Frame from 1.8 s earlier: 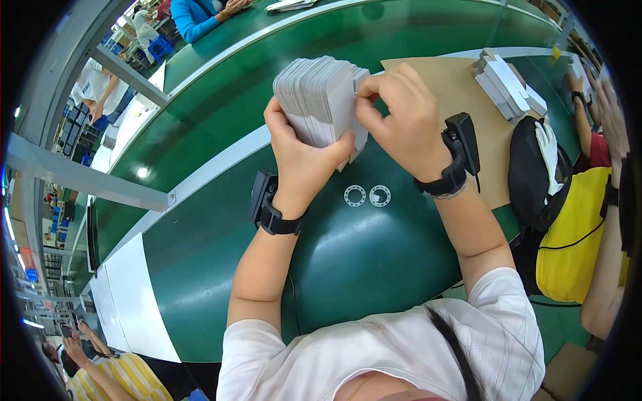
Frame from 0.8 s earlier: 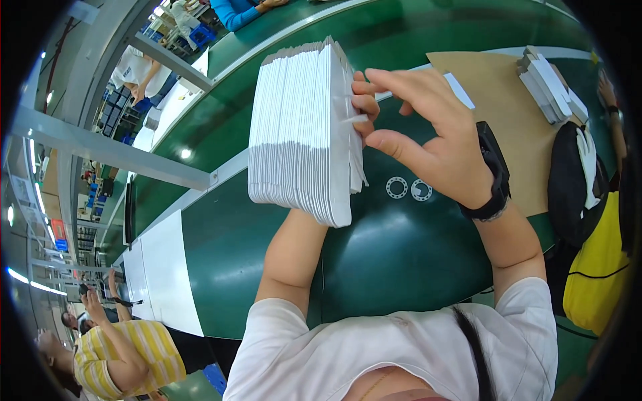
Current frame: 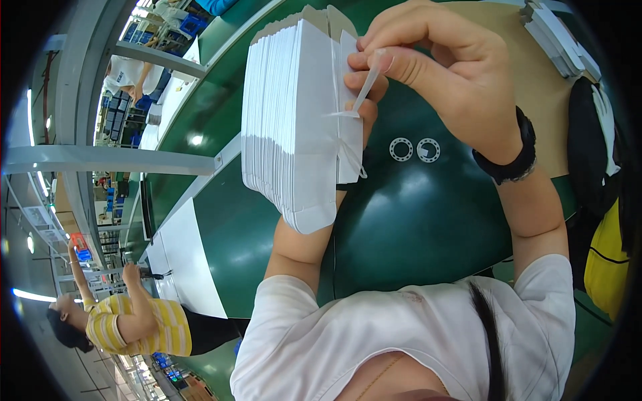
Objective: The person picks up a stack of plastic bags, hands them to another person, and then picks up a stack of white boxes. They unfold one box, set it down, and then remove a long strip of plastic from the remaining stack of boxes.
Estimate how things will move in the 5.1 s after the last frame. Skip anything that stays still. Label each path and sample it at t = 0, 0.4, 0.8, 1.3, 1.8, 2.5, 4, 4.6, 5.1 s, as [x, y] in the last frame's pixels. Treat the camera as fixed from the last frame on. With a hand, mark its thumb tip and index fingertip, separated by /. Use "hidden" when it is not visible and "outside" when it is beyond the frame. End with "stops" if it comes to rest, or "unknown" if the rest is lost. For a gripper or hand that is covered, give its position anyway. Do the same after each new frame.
stack of flat white boxes: [299, 120] [300, 104] [308, 96] [312, 101] [308, 98] [307, 101] [341, 152] [315, 180] [322, 165]
thin translucent plastic strip: [353, 112] [349, 88] [352, 81] [373, 74] [368, 90] [371, 104] [291, 153] [311, 185] [325, 170]
left hand: [286, 76]/[330, 44] [291, 70]/[343, 44] [317, 66]/[351, 45] [355, 65]/[360, 45] [341, 60]/[361, 50] [300, 57]/[355, 40] [303, 146]/[315, 130] [308, 183]/[310, 182] [258, 196]/[268, 201]
right hand: [380, 61]/[386, 61] [373, 101]/[366, 72] [368, 85]/[371, 71] [376, 85]/[378, 74] [377, 70]/[382, 84] [416, 51]/[402, 45] [270, 141]/[268, 133] [302, 153]/[299, 142] [389, 130]/[399, 130]

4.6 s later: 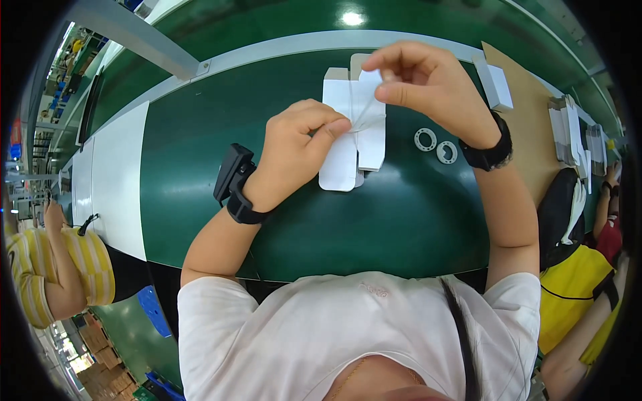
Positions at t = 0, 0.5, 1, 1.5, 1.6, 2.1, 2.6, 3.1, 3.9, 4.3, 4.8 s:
stack of flat white boxes: [353, 125] [370, 114] [381, 120] [380, 121] [377, 122] [380, 117] [367, 115] [376, 121] [351, 111] [345, 113] [361, 128]
thin translucent plastic strip: [355, 127] [365, 120] [386, 120] [388, 111] [386, 113] [390, 111] [303, 64] [278, 81] [257, 74] [260, 63] [281, 76]
left hand: [345, 125]/[343, 124] [270, 114]/[278, 125] [371, 109]/[387, 99] [370, 106]/[372, 102] [372, 109]/[374, 102] [367, 83]/[369, 83] [262, 27]/[264, 31] [277, 64]/[279, 63] [229, 43]/[229, 39] [250, 23]/[249, 18] [253, 30]/[252, 25]
right hand: [378, 90]/[375, 79] [435, 118]/[442, 122] [427, 115]/[411, 79] [409, 107]/[398, 93] [404, 127]/[395, 108] [416, 118]/[407, 101] [379, 132]/[366, 116] [412, 129]/[409, 92] [354, 100]/[355, 79] [348, 117]/[337, 81] [366, 129]/[349, 80]

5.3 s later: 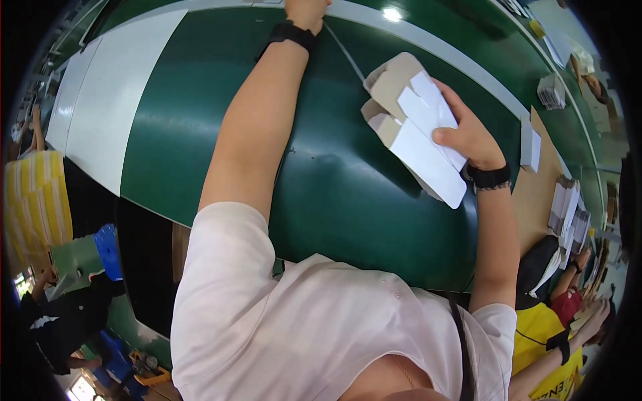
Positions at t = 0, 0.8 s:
right hand: [433, 135]/[423, 81] [453, 137]/[446, 77]

